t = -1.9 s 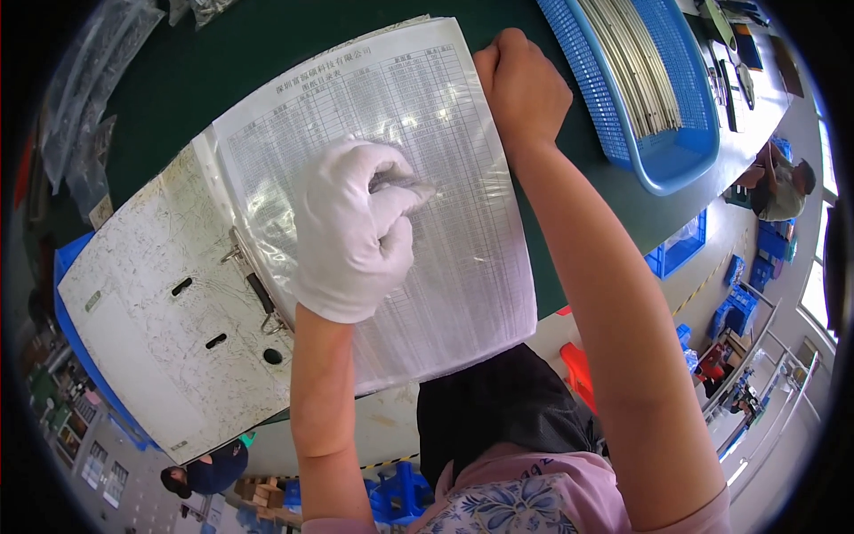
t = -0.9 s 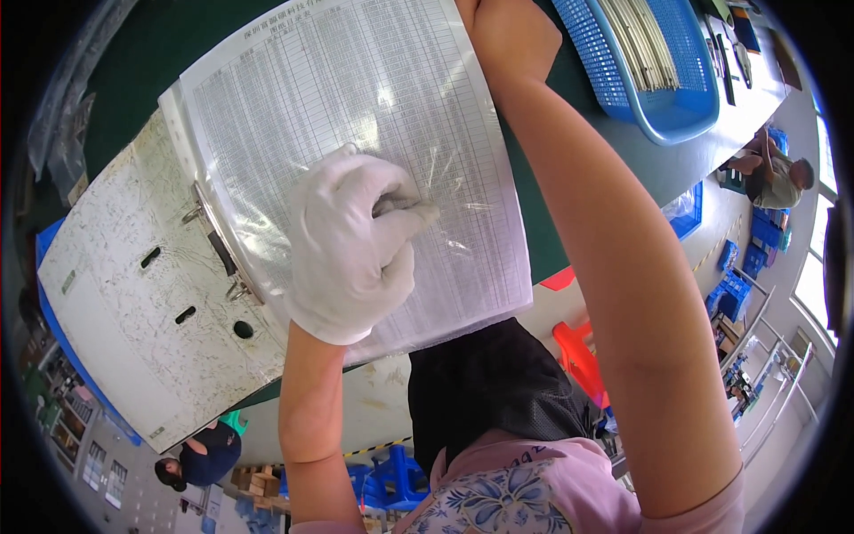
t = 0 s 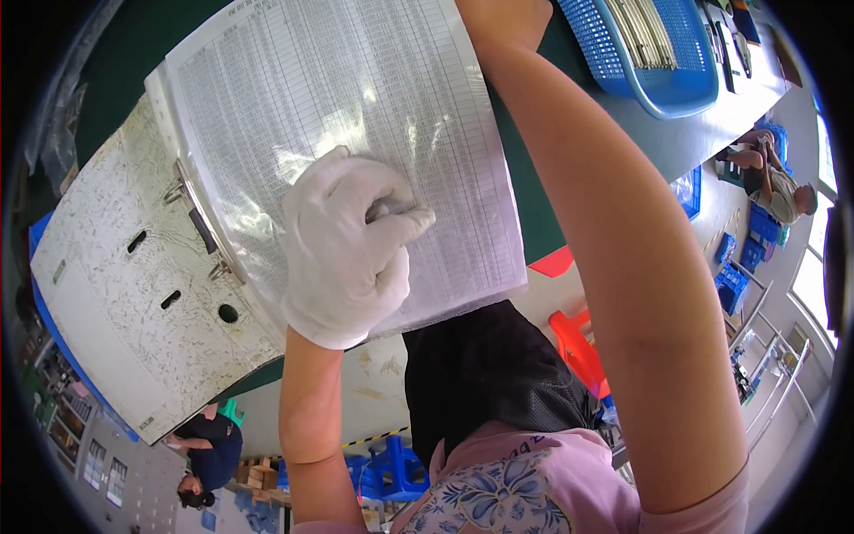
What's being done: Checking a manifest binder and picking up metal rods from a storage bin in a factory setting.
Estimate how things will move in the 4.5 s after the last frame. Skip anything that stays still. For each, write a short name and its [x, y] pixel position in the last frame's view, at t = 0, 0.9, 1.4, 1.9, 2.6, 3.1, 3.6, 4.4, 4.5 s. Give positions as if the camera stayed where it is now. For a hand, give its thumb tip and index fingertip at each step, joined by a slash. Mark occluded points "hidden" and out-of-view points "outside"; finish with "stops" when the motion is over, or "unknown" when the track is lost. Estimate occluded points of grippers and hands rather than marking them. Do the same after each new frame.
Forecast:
black ring binder with plastic-sleeved pages: [274, 194] [277, 193] [272, 190] [258, 205] [276, 195] [283, 177] [280, 152] [274, 155] [272, 158]
left hand: [403, 222]/[411, 227] [461, 300]/[458, 285] [426, 295]/[428, 290] [189, 387]/[176, 349] [194, 369]/[196, 330] [221, 399]/[208, 358] [273, 297]/[252, 291] [258, 314]/[247, 302] [259, 315]/[247, 303]

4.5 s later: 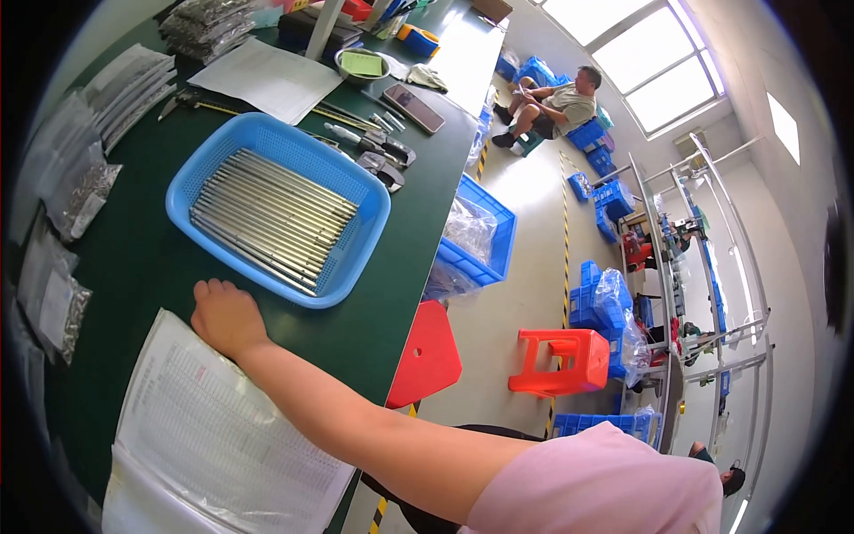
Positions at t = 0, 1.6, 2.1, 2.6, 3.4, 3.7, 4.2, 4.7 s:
black ring binder with plastic-sleeved pages: [213, 451] [219, 497] stops
right hand: [200, 311]/[205, 303] [218, 286]/[230, 284] [221, 281]/[232, 279] [220, 278]/[232, 277] stops

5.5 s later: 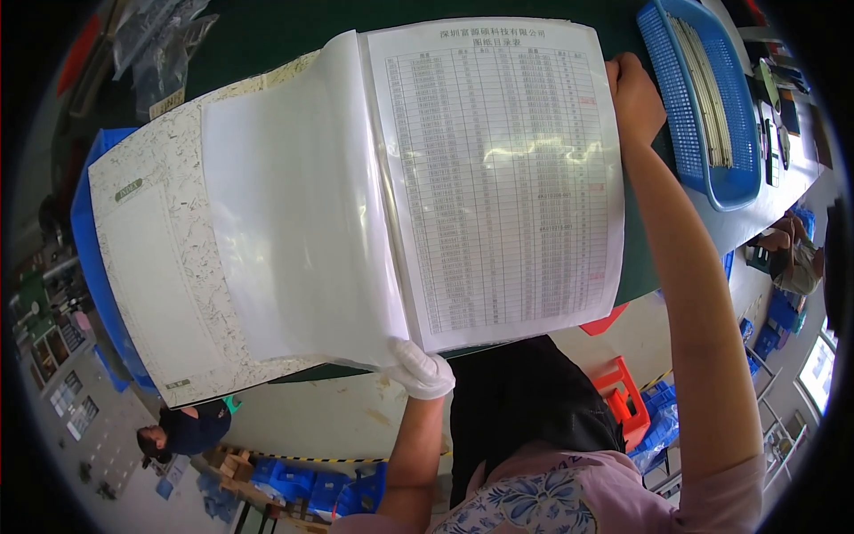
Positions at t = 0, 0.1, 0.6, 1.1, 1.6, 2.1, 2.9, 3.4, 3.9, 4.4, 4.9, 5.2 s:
black ring binder with plastic-sleeved pages: [374, 200] [374, 201] [376, 204] [385, 211] [389, 218] [401, 214] [390, 203] [373, 192] [373, 192] [370, 180] [354, 193] [360, 188]
left hand: [395, 340]/[376, 308] [399, 340]/[375, 310] [402, 338]/[375, 313] [399, 333]/[378, 309] [395, 319]/[376, 299] [387, 320]/[359, 295] [389, 330]/[358, 305] [540, 342]/[533, 339] [573, 282]/[555, 262] [513, 55]/[482, 16] [503, 42]/[483, 21] [503, 43]/[490, 15]
right hand: [609, 63]/[612, 71] [609, 62]/[613, 70] [607, 61]/[614, 63] [611, 54]/[617, 71] [608, 52]/[613, 69] [607, 53]/[610, 65] [605, 58]/[608, 71] [598, 68]/[602, 75] [597, 73]/[601, 81] [591, 74]/[595, 83] [588, 94]/[594, 59] [573, 114]/[569, 76]

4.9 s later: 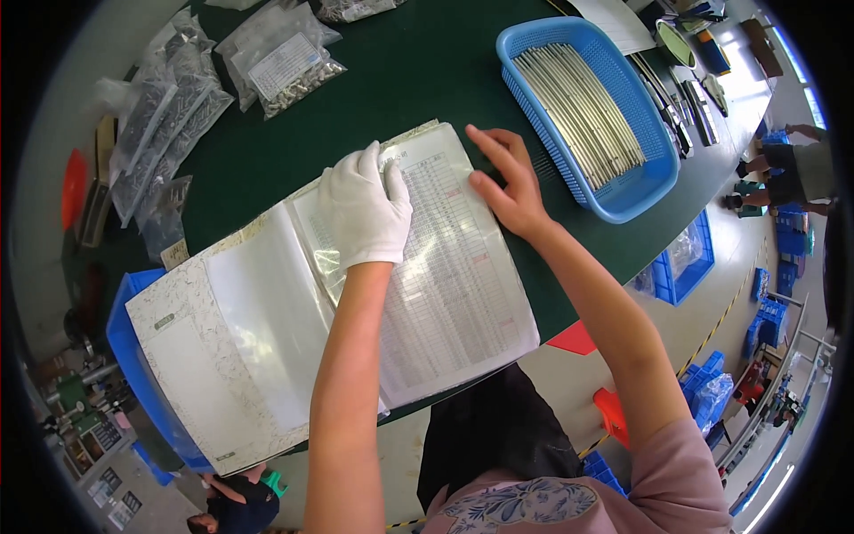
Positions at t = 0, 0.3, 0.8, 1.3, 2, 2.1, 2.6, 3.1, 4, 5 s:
black ring binder with plastic-sleeved pages: [327, 300] [329, 297] [326, 300] [337, 303] [347, 297] [345, 296] [338, 298] [340, 298] [352, 303] [352, 304]
left hand: [389, 161]/[372, 146] [389, 163]/[374, 140] [339, 296]/[356, 267] [343, 403]/[360, 397] [313, 410]/[317, 395] [311, 407]/[315, 388] [319, 405]/[324, 388] [317, 400]/[322, 390] [333, 404]/[332, 390] [333, 405]/[330, 389]
right hand: [471, 170]/[468, 136] [464, 193]/[448, 165] [395, 368]/[362, 293] [504, 273]/[517, 215] [522, 240]/[517, 202] [527, 227]/[515, 202] [515, 177]/[513, 167] [513, 174]/[513, 165] [523, 166]/[523, 156] [522, 168]/[522, 156]

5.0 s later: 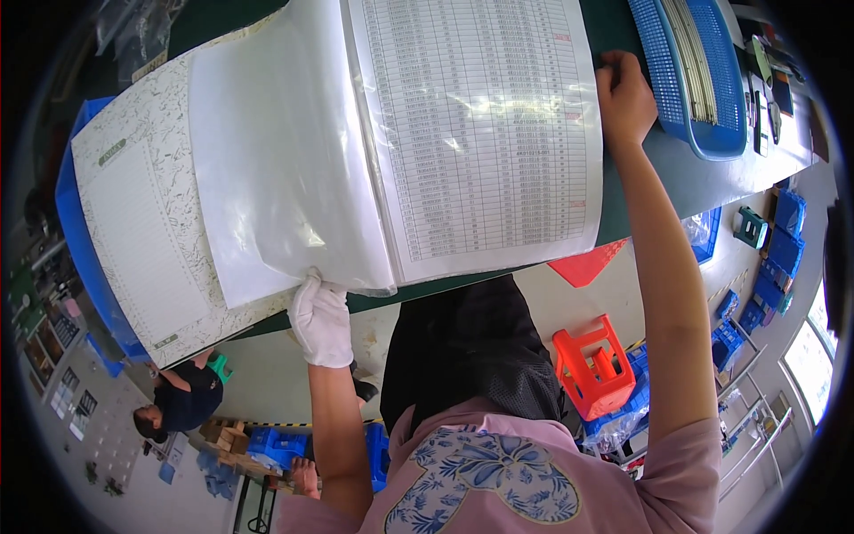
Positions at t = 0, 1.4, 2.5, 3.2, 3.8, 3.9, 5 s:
black ring binder with plastic-sleeved pages: [350, 160] [352, 155] [374, 152] [383, 156] stops
left hand: [309, 277]/[307, 256] [440, 266]/[358, 230] [415, 286]/[346, 233] [395, 278]/[342, 231] stops
right hand: [605, 69]/[606, 59] [602, 71]/[604, 62] [581, 76]/[600, 68] [584, 70]/[597, 68] stops

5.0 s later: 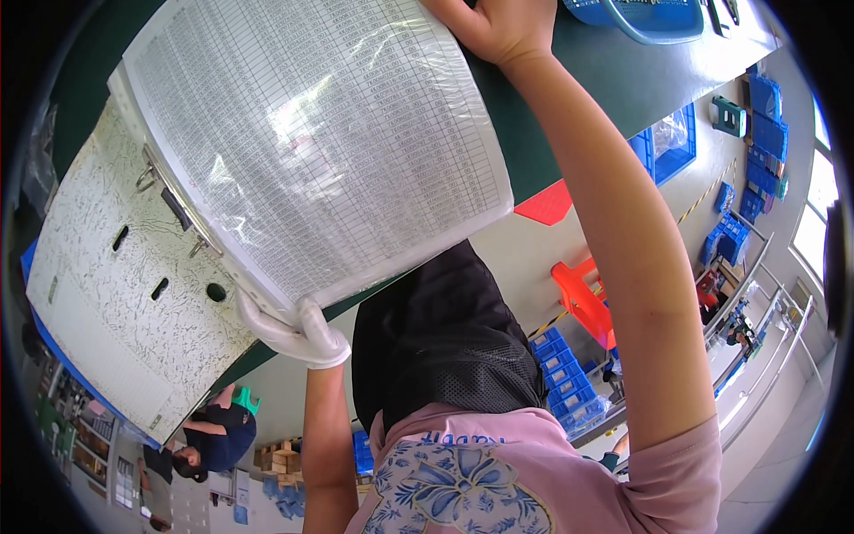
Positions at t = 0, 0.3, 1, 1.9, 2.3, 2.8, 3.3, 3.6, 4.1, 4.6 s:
black ring binder with plastic-sleeved pages: [254, 184] [254, 185] [246, 191] [237, 211] [222, 188] [275, 100] [270, 65] [286, 36] [291, 29] [323, 43]
left hand: [303, 302]/[235, 279] [304, 302]/[236, 278] [316, 302]/[241, 280] [259, 353]/[198, 375] [177, 428]/[170, 428] [352, 251]/[294, 223] [342, 213]/[288, 152] [287, 226]/[236, 183] [274, 204]/[235, 161] [293, 255]/[247, 227]

